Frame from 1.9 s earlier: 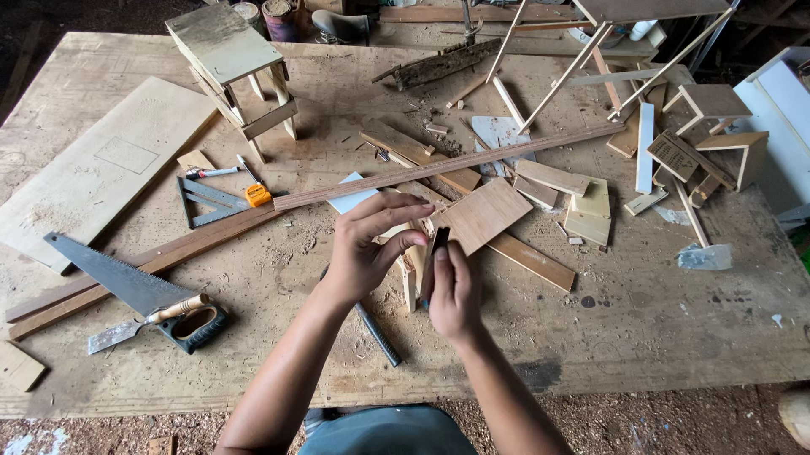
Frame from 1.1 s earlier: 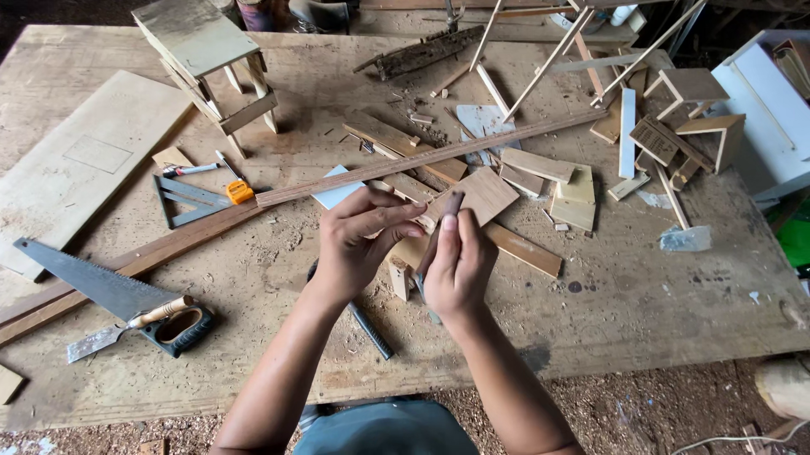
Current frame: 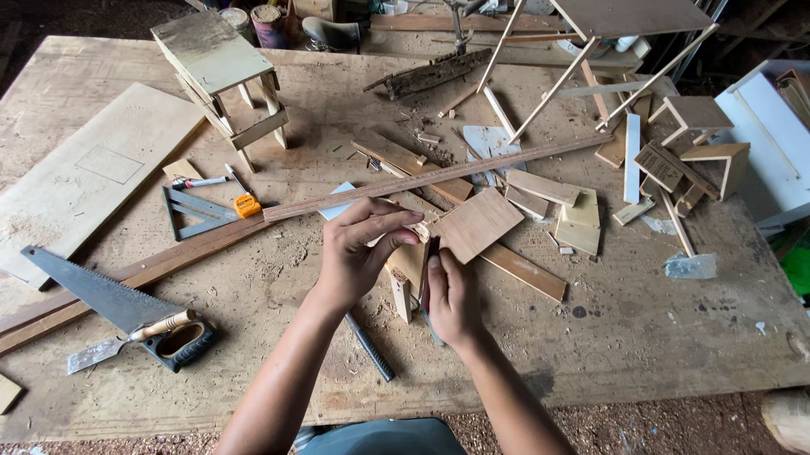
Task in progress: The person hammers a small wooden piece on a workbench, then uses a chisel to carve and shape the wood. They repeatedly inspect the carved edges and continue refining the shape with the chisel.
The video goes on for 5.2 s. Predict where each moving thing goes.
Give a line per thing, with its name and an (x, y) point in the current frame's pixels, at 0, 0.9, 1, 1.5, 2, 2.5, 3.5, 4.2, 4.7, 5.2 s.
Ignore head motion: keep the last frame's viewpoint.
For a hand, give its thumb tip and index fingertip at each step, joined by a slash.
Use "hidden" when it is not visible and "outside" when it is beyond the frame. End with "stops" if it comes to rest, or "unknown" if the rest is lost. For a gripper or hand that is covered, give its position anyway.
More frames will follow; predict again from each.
small wooden workpiece: (408, 265) (425, 261) (425, 261) (428, 268) (407, 259) (394, 251) (392, 254) (390, 253) (403, 252) (409, 248)
folded dark sandpaper: (430, 262) (483, 237) (478, 233) (477, 263) (520, 240) (421, 235) (424, 240) (410, 244) (425, 236) (433, 220)
left hand: (413, 235)/(418, 214) (440, 247)/(436, 219) (441, 245)/(436, 219) (448, 248)/(445, 218) (408, 226)/(407, 200) (387, 213)/(394, 195) (391, 227)/(395, 203) (388, 224)/(391, 205) (404, 231)/(404, 210) (414, 223)/(412, 200)
right hand: (434, 256)/(426, 274) (462, 229)/(465, 225) (460, 226)/(465, 221) (466, 232)/(473, 236) (493, 227)/(493, 240) (428, 254)/(433, 226) (442, 256)/(428, 235) (413, 252)/(406, 221) (426, 257)/(430, 226) (433, 251)/(438, 222)

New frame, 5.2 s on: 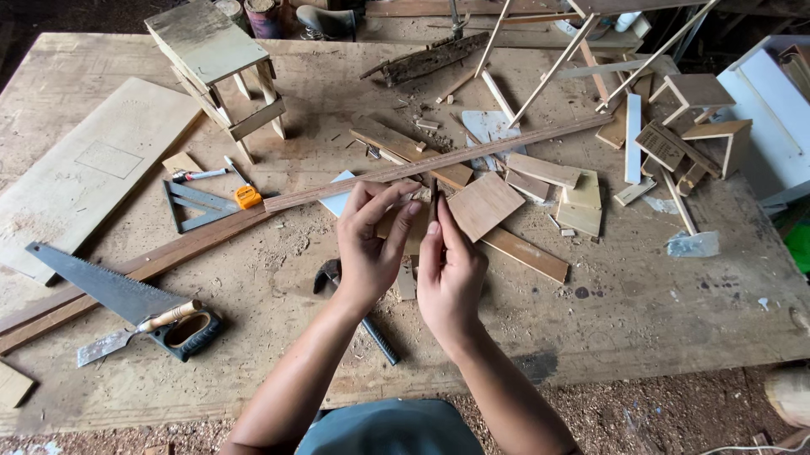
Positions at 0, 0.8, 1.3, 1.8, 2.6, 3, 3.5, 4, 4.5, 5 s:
small wooden workpiece: (411, 235) (402, 233) (399, 227) (398, 221) (388, 227) (375, 238) (399, 234) (407, 242) (410, 241) (401, 235)
folded dark sandpaper: (434, 206) (419, 249) (418, 250) (417, 245) (415, 264) (410, 266) (416, 260) (416, 287) (422, 262) (413, 259)
left hand: (415, 209)/(413, 186) (399, 197)/(396, 174) (399, 190)/(395, 165) (398, 185)/(393, 160) (382, 187)/(384, 168) (370, 197)/(370, 172) (403, 192)/(404, 167) (421, 206)/(419, 180) (423, 200)/(414, 173) (403, 191)/(395, 172)
right hand: (435, 238)/(439, 208) (415, 258)/(417, 229) (414, 254)/(413, 231) (416, 257)/(415, 231) (416, 270)/(415, 250) (414, 281)/(411, 260) (419, 275)/(415, 254) (420, 291)/(413, 283) (421, 276)/(423, 254) (413, 272)/(415, 256)

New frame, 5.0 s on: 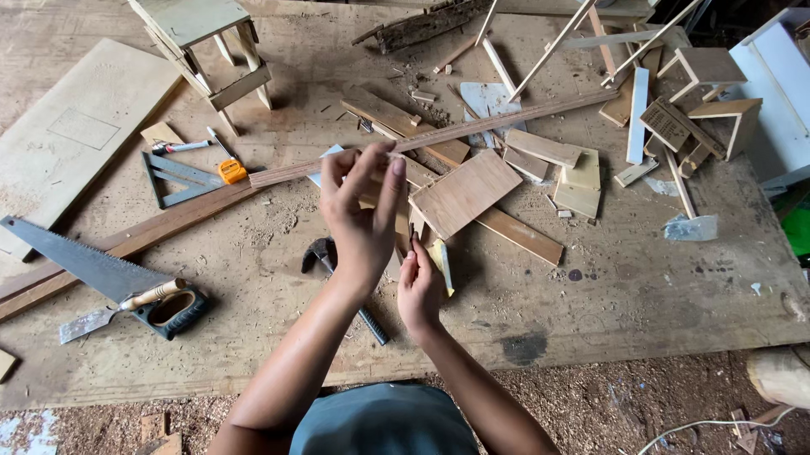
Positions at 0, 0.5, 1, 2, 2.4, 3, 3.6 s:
small wooden workpiece: (399, 215) (416, 203) (435, 199) (411, 195) (396, 190) (395, 193) (398, 197)
folded dark sandpaper: (411, 236) (419, 220) (429, 211) (431, 215) (419, 217) (431, 196) (421, 218)
left hand: (402, 166)/(393, 145) (411, 156)/(399, 138) (429, 154)/(419, 136) (420, 169)/(415, 149) (411, 160)/(408, 139) (418, 164)/(417, 142) (418, 162)/(415, 145)
right hand: (411, 251)/(414, 233) (418, 246)/(420, 225) (427, 235)/(431, 212) (423, 221)/(426, 191) (416, 212)/(422, 180) (427, 211)/(433, 181) (416, 224)/(426, 192)

